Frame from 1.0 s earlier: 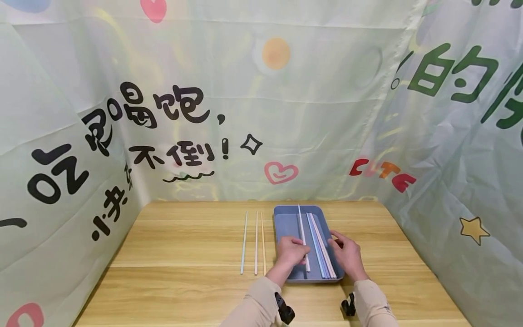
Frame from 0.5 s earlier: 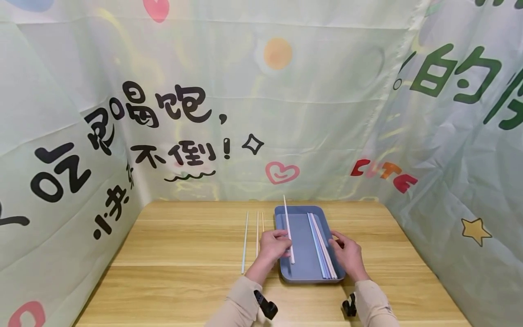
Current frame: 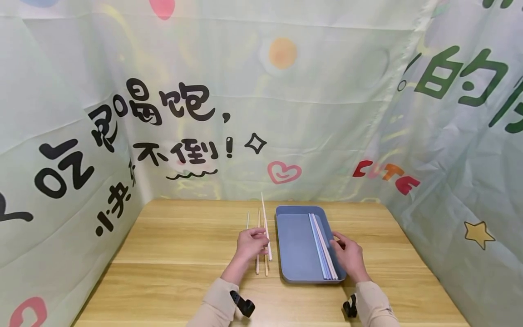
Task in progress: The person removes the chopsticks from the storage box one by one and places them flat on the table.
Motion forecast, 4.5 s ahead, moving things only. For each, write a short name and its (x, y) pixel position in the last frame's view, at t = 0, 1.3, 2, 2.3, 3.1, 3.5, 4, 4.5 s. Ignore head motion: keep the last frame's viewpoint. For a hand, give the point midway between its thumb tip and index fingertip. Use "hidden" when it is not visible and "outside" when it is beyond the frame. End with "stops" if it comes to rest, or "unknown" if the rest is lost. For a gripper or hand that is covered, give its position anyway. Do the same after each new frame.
pale pink chopstick: (266, 227) (238, 242) (243, 240) stops
left hand: (271, 238) (240, 250) (244, 243) (264, 234) (302, 237) (318, 249) (325, 253) (324, 256)

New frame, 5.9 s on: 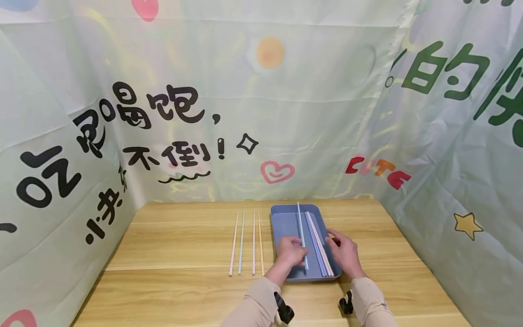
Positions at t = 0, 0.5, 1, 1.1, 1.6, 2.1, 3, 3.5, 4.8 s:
light blue chopstick: (302, 236) (286, 228) (263, 227) (260, 227) (237, 231) (223, 236) stops
left hand: (310, 250) (293, 241) (270, 240) (265, 241) (240, 242) (224, 247) (223, 253) (247, 239) (313, 248)

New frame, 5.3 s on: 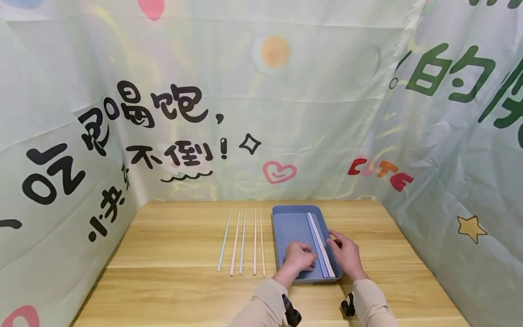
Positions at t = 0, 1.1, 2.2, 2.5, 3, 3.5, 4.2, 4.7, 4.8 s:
periwinkle blue chopstick: (315, 245) (315, 244) (311, 243) (306, 240) (301, 235) (287, 232) (251, 231) (230, 235) (228, 236)
left hand: (321, 255) (325, 260) (320, 259) (315, 254) (308, 248) (293, 245) (256, 240) (233, 244) (231, 245)

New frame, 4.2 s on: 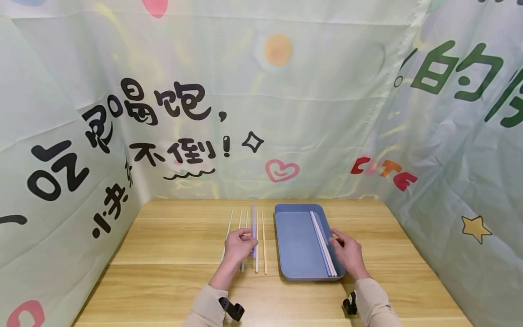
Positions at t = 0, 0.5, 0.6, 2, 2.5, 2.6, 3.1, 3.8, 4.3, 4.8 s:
periwinkle blue chopstick: (253, 230) (232, 233) (230, 234) (219, 236) stops
left hand: (258, 238) (236, 242) (233, 243) (224, 243) (253, 237) (259, 238) (288, 240) (322, 253) (326, 257) (329, 257)

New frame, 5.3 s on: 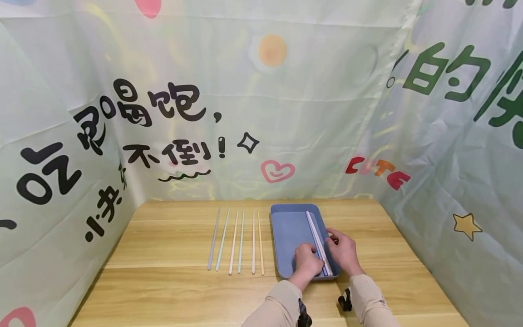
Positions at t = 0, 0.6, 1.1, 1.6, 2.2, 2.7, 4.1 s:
periwinkle blue chopstick: (315, 243) (313, 243) (311, 242) (307, 240) (292, 226) (262, 226) (203, 237)
left hand: (325, 259) (323, 260) (321, 259) (317, 256) (298, 242) (267, 236) (205, 251)

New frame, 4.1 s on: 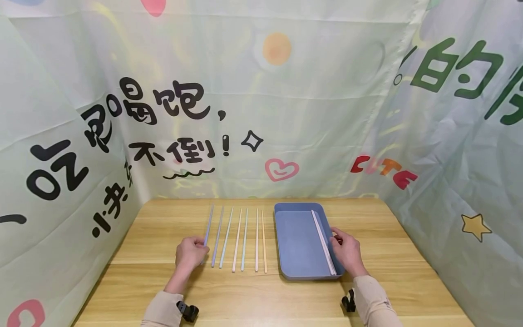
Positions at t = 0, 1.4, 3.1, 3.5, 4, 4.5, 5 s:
left hand: (208, 248) (212, 242) (310, 245) (326, 251) unknown

